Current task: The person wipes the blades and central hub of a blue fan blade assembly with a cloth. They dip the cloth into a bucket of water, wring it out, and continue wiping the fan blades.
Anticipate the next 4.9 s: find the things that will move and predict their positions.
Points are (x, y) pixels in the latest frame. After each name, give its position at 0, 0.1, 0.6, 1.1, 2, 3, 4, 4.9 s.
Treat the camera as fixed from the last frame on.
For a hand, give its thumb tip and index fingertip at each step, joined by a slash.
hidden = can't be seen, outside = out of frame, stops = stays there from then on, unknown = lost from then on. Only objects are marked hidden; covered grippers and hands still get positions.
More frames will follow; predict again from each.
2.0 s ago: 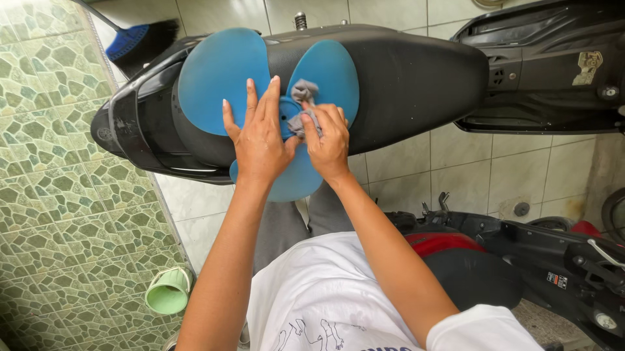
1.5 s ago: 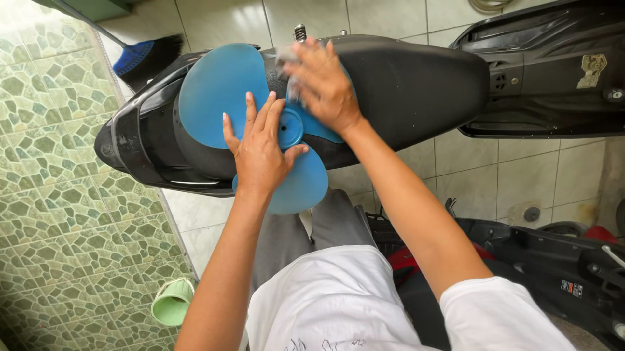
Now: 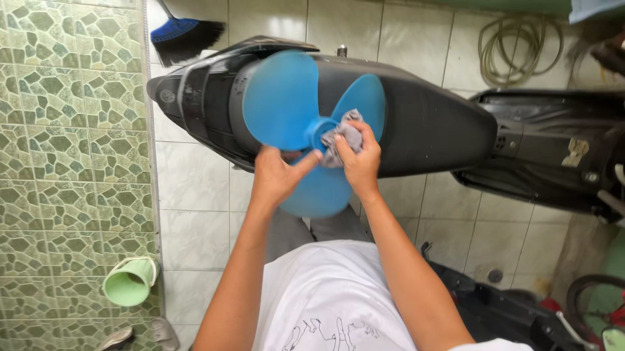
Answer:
blue three-blade fan propeller: (323, 135) (329, 150) (318, 152) (291, 116) (310, 160) (315, 130) (337, 138) (316, 112)
gray cloth: (344, 137) (350, 152) (317, 165) (300, 186) (345, 167) (380, 113) (378, 112) (356, 95)
left hand: (317, 155)/(296, 140) (326, 176)/(322, 157) (337, 190)/(326, 170) (308, 173)/(296, 150) (303, 199)/(294, 169) (294, 142)/(299, 108) (356, 169)/(316, 118) (326, 135)/(299, 96)
right hand: (338, 136)/(345, 124) (342, 150)/(348, 133) (314, 196)/(314, 157) (305, 211)/(301, 184) (354, 151)/(348, 141) (407, 95)/(377, 83) (406, 128)/(383, 115) (352, 109)/(365, 88)

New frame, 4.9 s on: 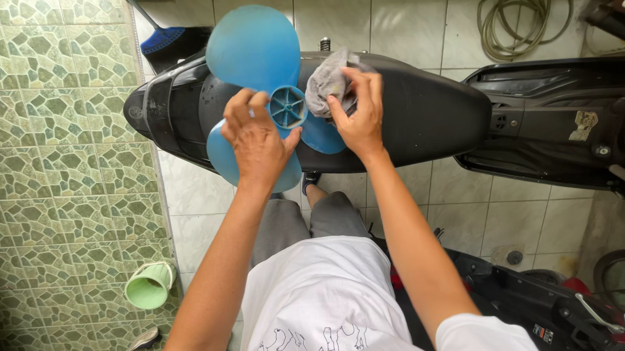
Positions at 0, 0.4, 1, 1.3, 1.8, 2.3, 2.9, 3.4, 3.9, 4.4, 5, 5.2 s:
blue three-blade fan propeller: (287, 107) (291, 104) (293, 102) (301, 103) (305, 96) (299, 104) (297, 105) (296, 106) (295, 102) (299, 105) (303, 107) (304, 119)
gray cloth: (330, 84) (326, 105) (330, 100) (338, 92) (335, 122) (346, 65) (345, 55) (342, 64) (353, 119) (357, 121) (369, 129) (389, 133)
left hand: (301, 130)/(266, 92) (294, 129)/(290, 73) (301, 126)/(296, 72) (305, 126)/(302, 76) (308, 118)/(306, 68) (305, 126)/(314, 85) (308, 125)/(314, 82) (305, 125)/(314, 83) (303, 123)/(317, 80) (307, 126)/(319, 84) (308, 125)/(328, 83) (292, 142)/(326, 113)
right hand: (328, 100)/(339, 76) (314, 116)/(322, 102) (322, 104)/(327, 89) (339, 90)/(344, 81) (317, 133)/(318, 125) (331, 71)/(336, 65) (338, 56)/(342, 51) (340, 68)/(344, 66) (352, 118)/(352, 113) (354, 123)/(358, 123) (366, 127)/(371, 120) (403, 128)/(405, 123)

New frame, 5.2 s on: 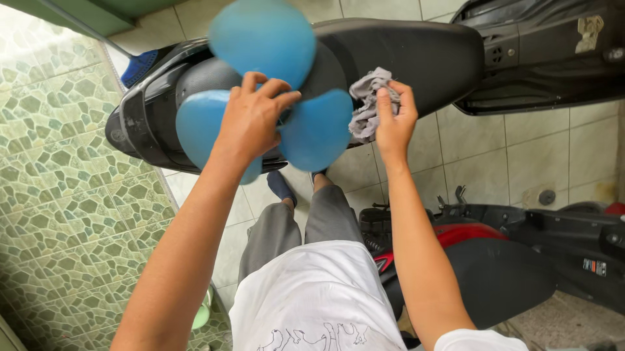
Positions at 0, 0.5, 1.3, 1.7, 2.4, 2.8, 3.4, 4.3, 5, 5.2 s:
blue three-blade fan propeller: (274, 109) (277, 106) (279, 104) (276, 106) (275, 99) (275, 103) (275, 102) (279, 99) (286, 97) (283, 105)
gray cloth: (370, 101) (305, 50) (293, 61) (316, 115) (308, 79) (312, 55) (339, 77) (337, 61) (320, 102) (345, 125)
left hand: (270, 135)/(295, 97) (294, 128)/(262, 78) (290, 129)/(268, 79) (286, 131)/(267, 80) (283, 127)/(282, 73) (283, 130)/(282, 75) (282, 128)/(280, 72) (286, 126)/(286, 70) (288, 123)/(293, 66) (287, 129)/(292, 74)
right hand: (382, 93)/(384, 86) (308, 73)/(306, 35) (291, 78)/(287, 69) (307, 131)/(306, 124) (297, 85)/(299, 80) (307, 52)/(309, 50) (341, 68)/(343, 68) (337, 40)/(340, 41) (302, 108)/(303, 108) (339, 105)/(343, 103)

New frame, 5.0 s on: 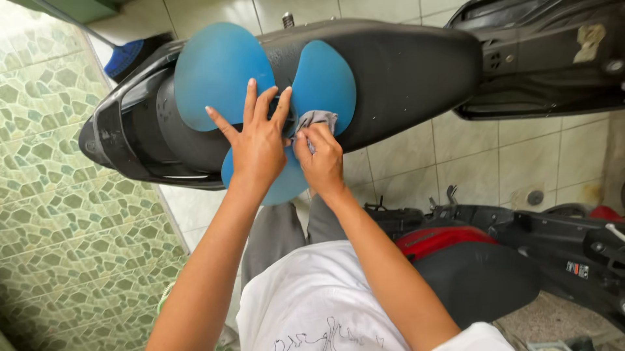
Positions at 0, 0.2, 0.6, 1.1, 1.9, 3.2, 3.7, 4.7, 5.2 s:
blue three-blade fan propeller: (280, 119) (278, 127) (267, 131) (267, 118) (271, 113) (275, 110) (279, 109) (272, 110) (275, 104)
gray cloth: (314, 124) (339, 144) (340, 125) (395, 153) (315, 105) (321, 123) (318, 100) (309, 69) (308, 93)
left hand: (282, 143)/(288, 90) (281, 150)/(287, 97) (289, 156)/(238, 133) (264, 142)/(262, 90) (290, 129)/(268, 84) (283, 123)/(270, 72) (296, 116)/(274, 80) (297, 118)/(283, 75) (300, 117)/(287, 73)
right hand: (297, 130)/(298, 130) (333, 125)/(337, 122) (337, 101)/(345, 98) (422, 123)/(403, 127) (296, 127)/(296, 110) (291, 144)/(293, 131) (308, 118)/(309, 103) (306, 52)/(319, 46) (306, 59)/(317, 49)

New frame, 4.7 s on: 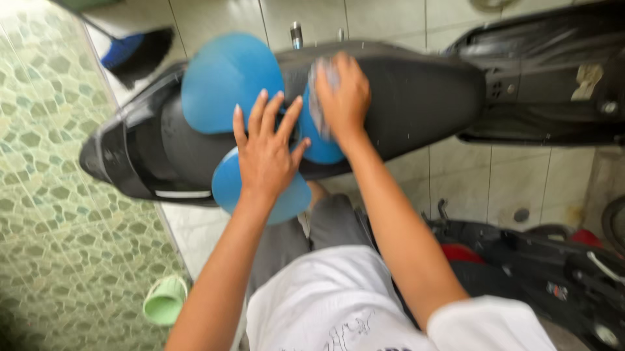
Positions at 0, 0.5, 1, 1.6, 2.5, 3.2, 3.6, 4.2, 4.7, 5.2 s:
blue three-blade fan propeller: (283, 132) (287, 126) (287, 128) (287, 127) (290, 131) (271, 146) (248, 139) (298, 183) (300, 185) (305, 187)
gray cloth: (323, 90) (320, 113) (317, 97) (338, 106) (372, 137) (374, 67) (368, 91) (431, 83) (409, 92) (440, 144)
left hand: (308, 141)/(299, 99) (311, 140)/(302, 97) (309, 140)/(301, 99) (312, 143)/(305, 98) (307, 151)/(284, 103) (282, 164)/(273, 120) (268, 152)/(233, 112) (322, 174)/(298, 127) (323, 165)/(304, 137) (333, 172)/(275, 166)
right hand: (322, 73)/(335, 67) (321, 79)/(333, 70) (319, 60)/(330, 61) (346, 72)/(355, 77) (389, 123)/(384, 119) (381, 37)/(378, 38) (360, 93)/(365, 71) (423, 91)/(435, 49) (429, 110)/(414, 73) (460, 140)/(420, 115)

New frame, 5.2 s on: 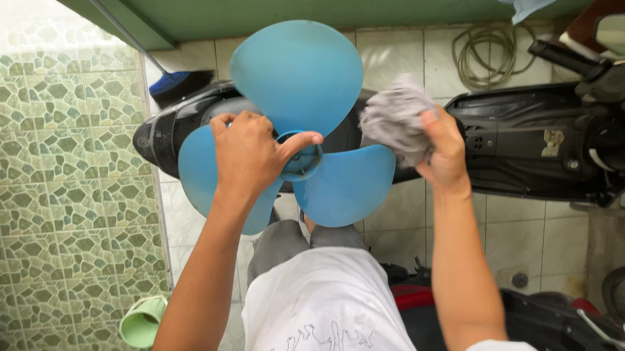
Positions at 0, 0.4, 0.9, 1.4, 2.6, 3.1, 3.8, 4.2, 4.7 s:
blue three-blade fan propeller: (298, 156) (285, 155) (264, 129) (239, 102) (285, 134) (256, 125) (216, 148) (212, 157) (220, 159)
gray cloth: (398, 121) (363, 130) (383, 117) (381, 142) (353, 125) (354, 151) (345, 132) (358, 148) (378, 100)
left hand: (321, 142)/(277, 139) (307, 136)/(272, 141) (260, 95)/(234, 140) (228, 106)/(248, 113) (287, 140)/(279, 115) (270, 129)/(231, 103) (224, 156)/(195, 124) (215, 164)/(196, 138) (223, 173)/(202, 136)
right hand: (410, 113)/(385, 103) (365, 149)/(361, 125) (391, 136)/(393, 117) (398, 144)/(408, 112) (355, 132)/(351, 120) (356, 173)/(349, 155) (357, 148)/(373, 118) (375, 109)/(364, 121) (417, 96)/(400, 73)

